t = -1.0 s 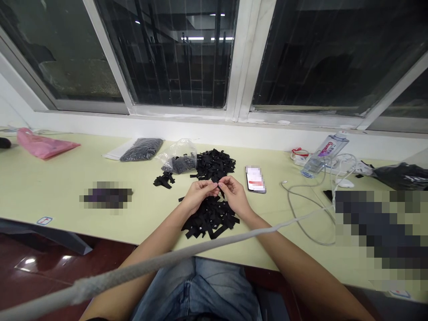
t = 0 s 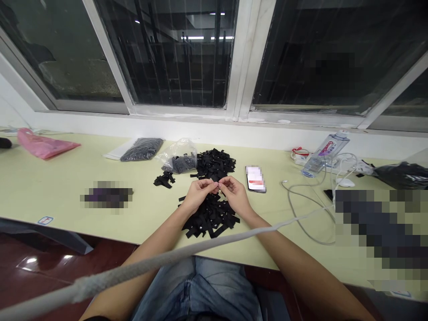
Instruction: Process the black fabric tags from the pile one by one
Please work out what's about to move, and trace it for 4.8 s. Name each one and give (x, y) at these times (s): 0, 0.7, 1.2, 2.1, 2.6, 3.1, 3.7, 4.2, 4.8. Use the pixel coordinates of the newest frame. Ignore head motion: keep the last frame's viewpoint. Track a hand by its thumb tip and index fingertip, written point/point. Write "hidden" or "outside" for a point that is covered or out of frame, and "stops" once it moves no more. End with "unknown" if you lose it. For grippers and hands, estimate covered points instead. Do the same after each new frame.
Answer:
black fabric tag: (220, 192) (219, 191) (218, 189) (216, 185) (215, 180) hidden hidden hidden hidden
black fabric tag: hidden hidden hidden hidden hidden (211, 190) (218, 185) stops
left hand: (218, 184)/(218, 187) (217, 184)/(218, 187) (217, 184)/(219, 188) (217, 183)/(217, 185) (213, 178)/(212, 180) (212, 153)/(212, 154) (214, 167)/(218, 160) (213, 184)/(215, 181) (216, 187)/(219, 189)
right hand: (219, 184)/(220, 185) (219, 184)/(220, 184) (219, 185)/(221, 184) (220, 186)/(217, 182) (224, 182)/(220, 180) (215, 192)/(212, 190) (221, 184)/(219, 185) stops

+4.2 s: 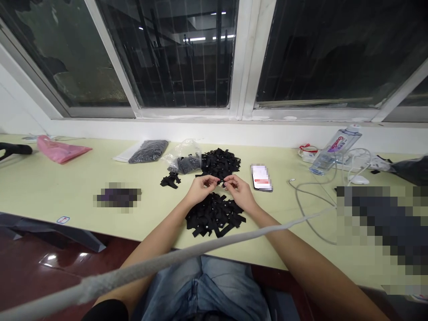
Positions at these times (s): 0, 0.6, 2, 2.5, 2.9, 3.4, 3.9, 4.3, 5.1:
left hand: (218, 184)/(220, 181) (222, 187)/(224, 188) (223, 190)/(225, 191) (224, 191)/(223, 191) (226, 190)/(223, 192) (225, 189)/(222, 193) (222, 185)/(222, 187) (216, 179)/(218, 183) (222, 182)/(222, 185)
right hand: (226, 184)/(225, 182) (226, 182)/(224, 182) (226, 190)/(224, 188) (226, 188)/(226, 189) (226, 190)/(227, 190) (226, 189)/(228, 190) (225, 185)/(226, 186) (224, 182)/(225, 183) (225, 181)/(224, 181)

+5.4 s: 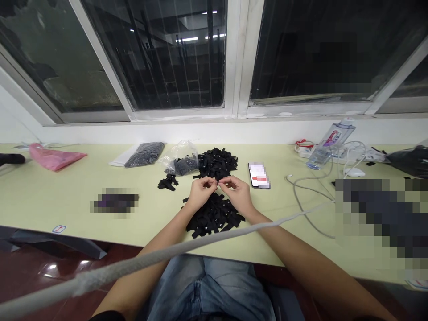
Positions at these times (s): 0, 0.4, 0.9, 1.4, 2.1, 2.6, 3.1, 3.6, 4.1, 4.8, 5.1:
black fabric tag: (217, 184) (219, 185) (219, 187) (219, 188) (219, 189) (218, 189) (218, 189) (218, 188) (222, 186) (223, 185) (218, 164)
left hand: (218, 183)/(218, 187) (219, 183)/(220, 184) (219, 184)/(219, 183) (219, 184)/(219, 189) (219, 185)/(218, 189) (219, 184)/(219, 188) (219, 184)/(217, 192) (219, 182)/(218, 188) (222, 183)/(223, 184) (222, 182)/(222, 178) (218, 164)/(218, 160)
right hand: (222, 183)/(220, 183) (222, 183)/(219, 183) (221, 183)/(221, 182) (221, 183)/(222, 182) (222, 182)/(221, 182) (221, 183)/(219, 184) (220, 185)/(220, 180) (220, 184)/(220, 180) (224, 181)/(225, 175) (232, 179)/(225, 174) (224, 193)/(220, 190)

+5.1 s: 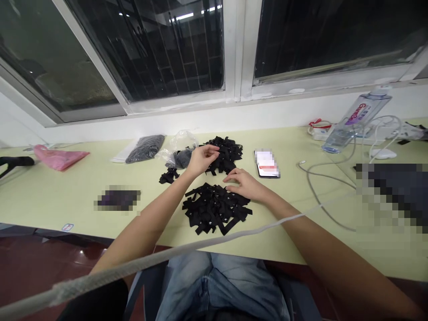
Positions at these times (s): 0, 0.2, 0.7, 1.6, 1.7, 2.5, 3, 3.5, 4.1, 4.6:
left hand: (219, 155)/(219, 150) (215, 137)/(219, 135) (223, 161)/(227, 160) (225, 176)/(220, 185) (226, 178)/(224, 179) (224, 174)/(225, 177) (224, 178)/(226, 181) (225, 179)/(227, 180) stops
right hand: (227, 186)/(223, 182) (225, 190)/(223, 186) (230, 175)/(228, 179) (226, 174)/(227, 176) (228, 171)/(230, 176) (229, 169)/(231, 166) (227, 176)/(226, 176) (228, 177)/(226, 178) stops

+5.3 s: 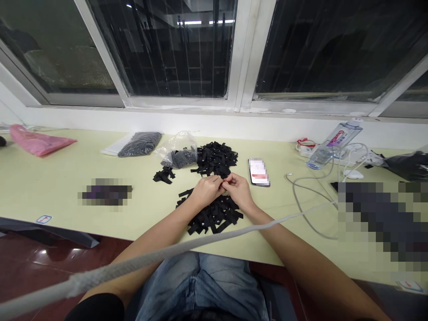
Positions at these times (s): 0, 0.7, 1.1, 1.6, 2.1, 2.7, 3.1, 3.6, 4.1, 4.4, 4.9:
left hand: (222, 186)/(220, 186) (220, 180)/(222, 181) (220, 177)/(220, 176) (224, 178)/(224, 181) (222, 176)/(222, 181) (219, 180)/(220, 182) (218, 178)/(219, 180) (219, 175)/(219, 177) (222, 178)/(222, 182) stops
right hand: (223, 185)/(226, 185) (223, 179)/(226, 181) (222, 178)/(225, 176) (223, 177)/(226, 177) (223, 177)/(224, 179) (222, 179)/(224, 180) (221, 180)/(222, 180) (224, 175)/(225, 177) stops

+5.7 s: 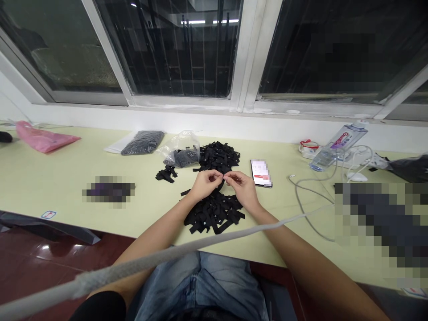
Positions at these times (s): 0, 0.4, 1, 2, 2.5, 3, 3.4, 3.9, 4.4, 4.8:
left hand: (224, 177)/(224, 180) (224, 176)/(223, 182) (225, 177)/(225, 181) (223, 174)/(225, 171) (218, 170)/(218, 167) (217, 132)/(219, 129) (214, 170)/(216, 171) (218, 176)/(219, 179) (225, 188)/(225, 187) (226, 186)/(226, 186)
right hand: (227, 177)/(225, 178) (225, 177)/(225, 175) (225, 178)/(225, 174) (229, 176)/(226, 175) (227, 179)/(220, 173) (237, 169)/(234, 174) (223, 187)/(223, 184) (222, 184)/(219, 184) (227, 175)/(227, 172) (231, 173)/(232, 171)

